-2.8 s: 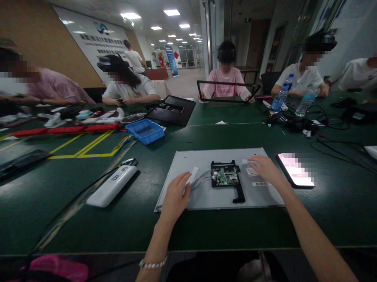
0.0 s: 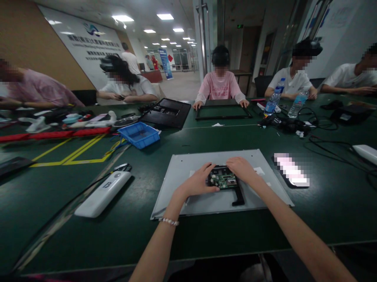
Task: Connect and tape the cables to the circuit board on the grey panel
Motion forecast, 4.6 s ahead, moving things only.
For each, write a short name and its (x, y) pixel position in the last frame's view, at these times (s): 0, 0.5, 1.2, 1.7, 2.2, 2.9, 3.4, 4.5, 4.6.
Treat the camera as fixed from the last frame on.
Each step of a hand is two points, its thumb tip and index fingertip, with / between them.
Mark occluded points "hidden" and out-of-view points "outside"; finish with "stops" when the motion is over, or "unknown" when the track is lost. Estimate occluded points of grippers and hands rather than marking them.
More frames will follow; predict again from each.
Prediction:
small white tape piece: (233, 163) (230, 164) (225, 166) (230, 163) (236, 163) (245, 163) (244, 162) hidden hidden
right hand: (229, 166)/(228, 168) (228, 166)/(226, 167) (227, 165)/(224, 167) (230, 165)/(227, 163) (241, 156)/(237, 154) (244, 165)/(242, 163) (245, 163)/(243, 163) (227, 166)/(224, 167) (226, 166)/(225, 167)

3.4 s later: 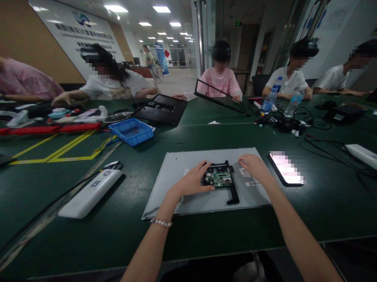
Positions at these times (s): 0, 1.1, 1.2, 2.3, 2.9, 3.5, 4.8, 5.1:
long white tape strip: (186, 172) (186, 172) (186, 172) (186, 172) (186, 179) (192, 191) stops
small white tape piece: (240, 161) hidden hidden (221, 163) hidden hidden (221, 164) (221, 164)
left hand: (213, 189)/(212, 163) (214, 191)/(212, 163) (214, 191)/(212, 164) (215, 186)/(211, 162) (187, 176)/(191, 171) (188, 180)/(189, 181) (195, 197)/(192, 181) (197, 197)/(192, 182)
right hand: (241, 162)/(238, 162) (222, 165)/(219, 166) (222, 165)/(220, 167) (225, 162)/(221, 162) (225, 166)/(220, 166) (213, 181)/(204, 175) (202, 222)/(199, 212) (238, 179)/(232, 174)

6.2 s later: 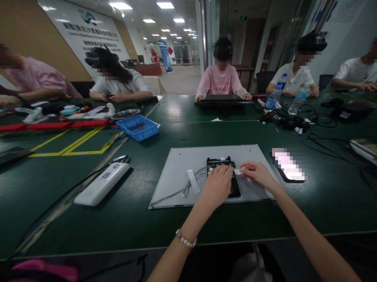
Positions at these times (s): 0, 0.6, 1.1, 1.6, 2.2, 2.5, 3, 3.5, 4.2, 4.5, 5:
long white tape strip: (193, 181) (193, 181) (193, 181) (193, 181) (192, 182) (183, 177) (185, 169) stops
small white tape piece: (237, 172) (236, 173) (235, 172) (238, 175) (237, 173) (237, 173) (246, 168) stops
left hand: (230, 177)/(235, 170) (234, 184)/(238, 177) (235, 184)/(239, 175) (193, 172)/(192, 161) (189, 170)/(193, 169) (182, 164)/(188, 164) (185, 165)/(190, 161) (212, 162)/(215, 157) (221, 155)/(221, 157) (219, 155)/(218, 157) (214, 164)/(214, 151)
right hand: (242, 171)/(240, 168) (240, 174)/(238, 172) (241, 173)/(237, 174) (245, 171)/(241, 171) (240, 176)/(235, 170) (240, 176)/(235, 171) (250, 168)/(248, 165) (248, 170)/(244, 167) (254, 172)/(245, 167) (250, 171)/(245, 169) (250, 170)/(244, 170)

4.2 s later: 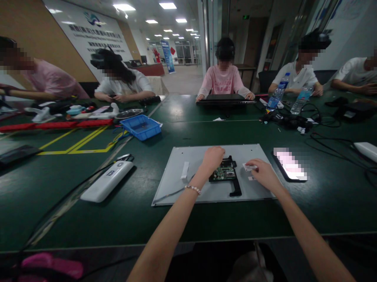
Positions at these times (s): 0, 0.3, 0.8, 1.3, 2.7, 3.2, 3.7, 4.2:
small white tape piece: (221, 156) (221, 156) (221, 156) (221, 156) hidden hidden (236, 157) (222, 158)
left hand: (222, 154)/(222, 156) (220, 154)/(219, 156) (216, 163)/(215, 150) (217, 180)/(214, 154) (217, 178)/(213, 154) (203, 161)/(201, 145) (215, 182)/(212, 153) unknown
right hand: (255, 171)/(246, 166) (251, 170)/(246, 168) (251, 169)/(245, 169) (243, 162)/(236, 158) (245, 159)/(241, 158) (249, 159)/(243, 158) (242, 159)/(239, 160) (227, 159)/(225, 162)

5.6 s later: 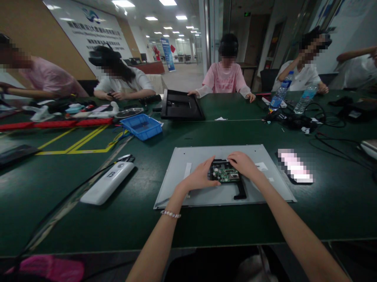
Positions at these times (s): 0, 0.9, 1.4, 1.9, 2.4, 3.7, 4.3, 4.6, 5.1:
long white tape strip: (188, 170) (188, 173) (194, 172) (196, 182) (197, 180) (200, 183) stops
small white tape piece: (250, 167) (250, 167) (250, 167) (250, 167) (250, 167) hidden (249, 166) (251, 168) (241, 174)
left hand: (218, 184)/(215, 156) (188, 168)/(192, 166) (190, 162)/(191, 163) (193, 172)/(193, 173) (192, 173)/(192, 172) (202, 189)/(197, 179) (203, 169)/(204, 163) (215, 171)/(219, 167) (236, 172)/(241, 171)
right hand: (230, 160)/(227, 161) (235, 159)/(230, 159) (234, 159)/(229, 159) (211, 180)/(204, 174) (203, 201)/(199, 195) (239, 164)/(234, 160) (253, 167)/(247, 162) (255, 166)/(253, 166) (244, 173)/(243, 172)

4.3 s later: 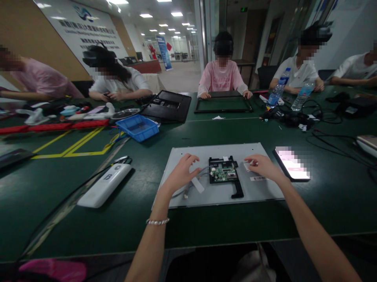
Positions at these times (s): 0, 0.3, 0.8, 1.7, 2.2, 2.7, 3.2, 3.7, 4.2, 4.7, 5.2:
long white tape strip: (197, 184) (197, 184) (197, 184) (197, 184) (197, 184) (197, 185) (185, 174) (186, 167) (185, 168) stops
small white tape piece: (226, 158) (226, 158) (226, 158) (226, 158) (226, 158) (226, 158) (226, 158) (229, 160) (242, 154) stops
small white tape piece: (247, 165) (248, 167) (238, 173) (239, 173) (240, 172) (243, 169) (247, 167) stops
left hand: (200, 170)/(201, 164) (212, 171)/(216, 167) (233, 172)/(239, 170) (235, 178)/(239, 175) (207, 163)/(208, 156) (191, 174)/(195, 173) (184, 163)/(189, 161) (188, 164)/(192, 158) (191, 165)/(194, 159) (195, 164)/(197, 155) (222, 179)/(218, 153)
right hand: (250, 166)/(245, 161) (252, 165)/(250, 165) (241, 172)/(241, 171) (242, 174)/(241, 174) (242, 173)/(239, 169) (245, 169)/(244, 170) (247, 162)/(244, 156) (228, 161)/(225, 162) (246, 155)/(240, 155) (250, 158)/(244, 154) (247, 160)/(242, 156)

